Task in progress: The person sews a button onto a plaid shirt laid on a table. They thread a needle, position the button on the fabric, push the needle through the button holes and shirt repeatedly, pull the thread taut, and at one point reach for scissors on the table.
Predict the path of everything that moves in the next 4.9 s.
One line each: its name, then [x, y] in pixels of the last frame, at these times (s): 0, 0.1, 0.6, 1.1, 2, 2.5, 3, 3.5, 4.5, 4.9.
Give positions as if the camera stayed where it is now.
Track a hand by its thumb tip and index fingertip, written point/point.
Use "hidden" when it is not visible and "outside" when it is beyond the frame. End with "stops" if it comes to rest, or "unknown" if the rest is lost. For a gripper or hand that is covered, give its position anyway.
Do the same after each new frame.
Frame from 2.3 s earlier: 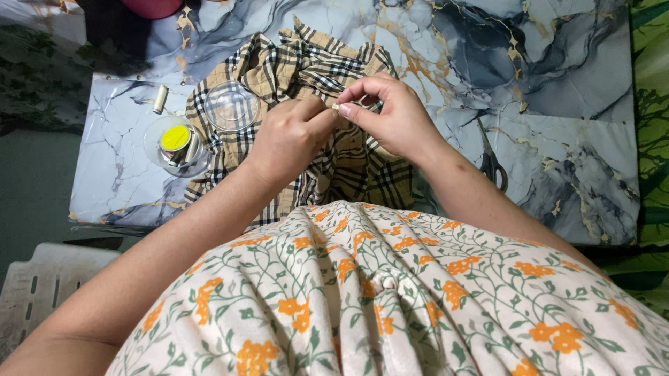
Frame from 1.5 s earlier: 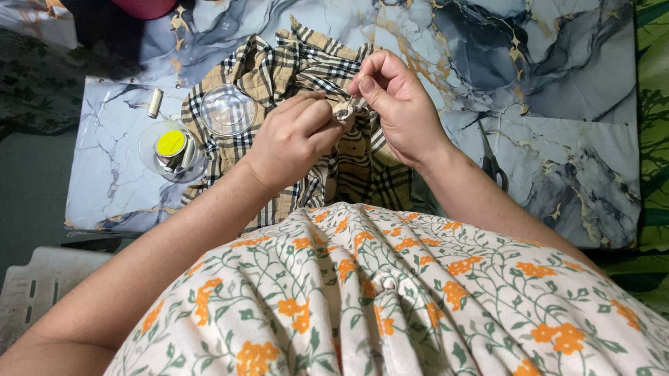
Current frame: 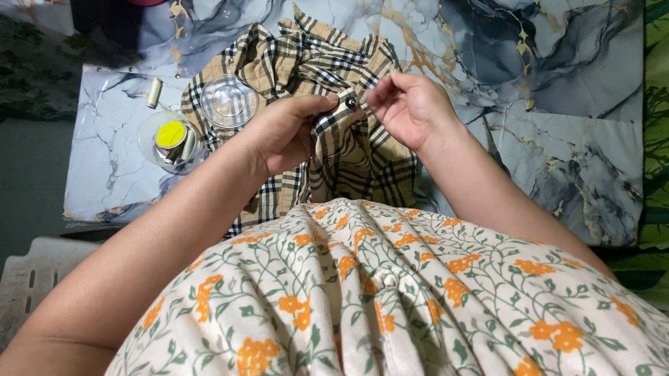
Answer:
small black button: [349, 101] [350, 101] [339, 100] [303, 73] hidden hidden hidden [369, 95] hidden hidden
threaded sewing needle: [385, 76] [393, 76] [389, 117] hidden hidden hidden hidden [378, 83] hidden hidden
left hand: [330, 98]/[339, 106] [329, 96]/[339, 104] [318, 89]/[329, 95] [293, 67]/[296, 73] [303, 91]/[312, 100] [352, 83]/[354, 90] [351, 87]/[348, 95] [359, 96]/[359, 100] [260, 133]/[252, 128] [274, 165]/[273, 163]
right hand: [395, 69]/[389, 79] [396, 69]/[392, 80] [398, 114]/[390, 122] [412, 84]/[404, 88] [450, 85]/[458, 91] [365, 91]/[365, 102] [381, 70]/[381, 85] [382, 68]/[378, 86] [521, 84]/[527, 68] [557, 98]/[555, 89]

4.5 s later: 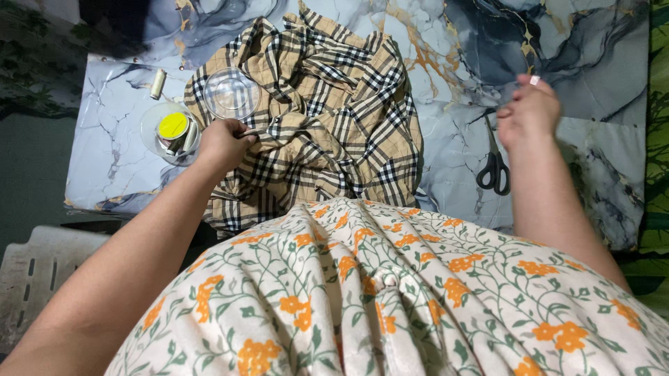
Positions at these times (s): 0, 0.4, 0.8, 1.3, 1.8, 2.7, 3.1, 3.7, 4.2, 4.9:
beige plaid shirt: [308, 123] [309, 124] [308, 117] [313, 108] [312, 119] stops
left hand: [257, 137]/[250, 133] [272, 170]/[270, 168] [297, 205]/[299, 200] [320, 190]/[324, 177] [276, 135]/[277, 138] [291, 144]/[293, 145] [310, 144]/[311, 136] [317, 143]/[318, 140] [323, 144]/[321, 141] [339, 139]/[340, 132]
right hand: [520, 85]/[527, 69] [558, 99]/[555, 90] [408, 94]/[410, 88] [391, 80]/[388, 68] [442, 78]/[443, 68] [460, 129]/[447, 122] [384, 116]/[381, 114] [366, 113]/[352, 115] [365, 118]/[349, 119] [360, 136]/[353, 133]

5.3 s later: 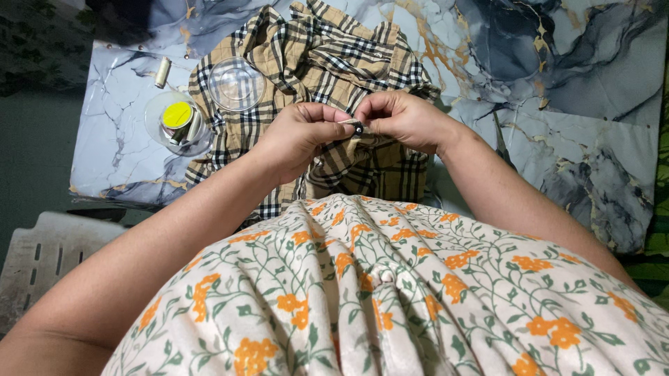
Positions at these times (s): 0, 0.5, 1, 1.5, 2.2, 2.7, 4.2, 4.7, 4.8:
small black button: [359, 129] [360, 129] [358, 125] [345, 102] hidden hidden hidden [328, 115] [328, 115]
threaded sewing needle: hidden hidden hidden [349, 98] [333, 102] hidden [378, 128] [340, 119] [340, 121]
left hand: [346, 129]/[348, 123] [348, 126]/[349, 121] [345, 122]/[347, 118] [333, 105]/[335, 107] [336, 105]/[340, 109] [334, 106]/[329, 109] [298, 124]/[301, 125] [324, 121]/[326, 116] [325, 122]/[325, 117]
right hand: [365, 128]/[361, 127] [366, 127]/[362, 125] [361, 128]/[359, 123] [352, 106]/[351, 98] [340, 103]/[342, 99] [341, 103]/[339, 101] [388, 125]/[382, 121] [351, 126]/[352, 123] [353, 128]/[353, 126]

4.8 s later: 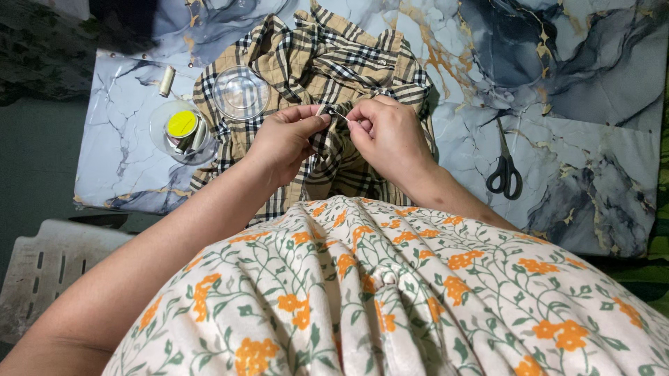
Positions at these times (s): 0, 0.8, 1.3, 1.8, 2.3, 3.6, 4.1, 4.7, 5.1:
small black button: [327, 111] hidden hidden hidden hidden hidden hidden hidden [353, 125]
threaded sewing needle: [340, 116] [337, 121] [344, 113] [351, 100] [356, 103] hidden [350, 110] [347, 113] hidden
left hand: [324, 118]/[325, 113] [324, 124]/[324, 118] [330, 130]/[326, 126] [336, 136]/[337, 129] [338, 124]/[342, 112] [281, 122]/[281, 117] [326, 138]/[330, 131] [328, 137]/[332, 131] [345, 126]/[346, 121]
right hand: [353, 123]/[353, 121] [347, 127]/[348, 123] [349, 111]/[355, 110] [369, 82]/[367, 88] [366, 105]/[358, 100] [493, 105]/[485, 91] [384, 107]/[358, 105] [374, 106]/[354, 110] [364, 123]/[357, 121]

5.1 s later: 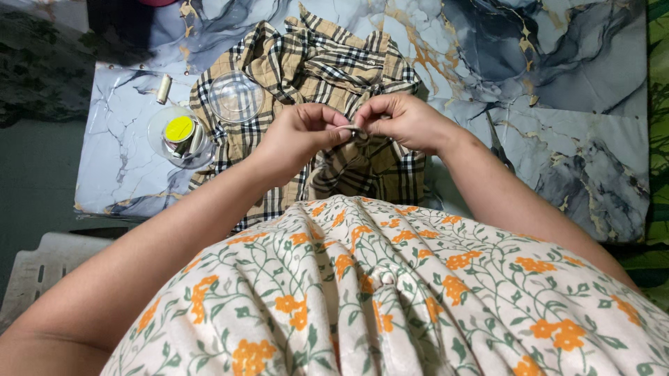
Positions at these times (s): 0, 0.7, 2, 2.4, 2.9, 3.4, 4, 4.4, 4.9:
beige plaid shirt: [310, 121] [309, 121] [309, 119] [307, 118] [306, 117] [304, 117] [297, 114] stops
small black button: [354, 133] [356, 128] [345, 118] hidden hidden hidden hidden hidden hidden
threaded sewing needle: hidden hidden hidden [333, 112] [332, 115] [326, 113] [319, 111] [315, 110] [322, 112]
left hand: [347, 134]/[348, 129] [346, 130]/[348, 123] [332, 119]/[334, 115] [331, 115]/[332, 116] [333, 120]/[333, 124] [333, 123]/[336, 130] [323, 118]/[331, 127] [318, 116]/[324, 122] [323, 122]/[324, 126]
right hand: [366, 131]/[358, 129] [365, 131]/[360, 126] [352, 116]/[348, 107] [341, 115]/[342, 109] [340, 115]/[345, 111] [337, 117]/[341, 113] [325, 112]/[328, 107] [321, 112]/[322, 106] [333, 109]/[331, 107]

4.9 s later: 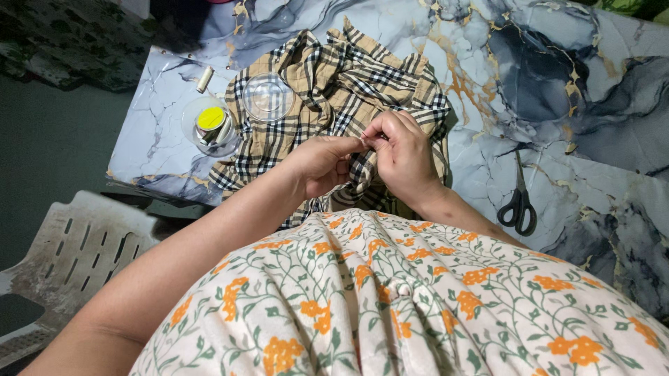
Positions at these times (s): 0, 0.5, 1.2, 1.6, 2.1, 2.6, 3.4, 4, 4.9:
beige plaid shirt: [337, 129] [339, 133] [344, 136] stops
threaded sewing needle: [364, 139] [372, 138] [383, 137] [409, 161] [458, 161] [496, 161] [480, 169] [480, 163] [483, 162]
left hand: [361, 145]/[362, 149] [361, 152]/[361, 159] [363, 158]/[363, 161] [333, 144]/[332, 145] [330, 146]/[327, 146] [330, 150]/[326, 154] [334, 157]/[318, 163] [335, 156]/[318, 163] [329, 161]/[323, 166]
right hand: [374, 137]/[373, 135] [380, 135]/[368, 134] [389, 129]/[388, 128] [415, 159]/[414, 160] [476, 197]/[477, 191] [497, 183]/[497, 181] [491, 178]/[489, 175] [488, 171]/[489, 170] [488, 167]/[487, 166]

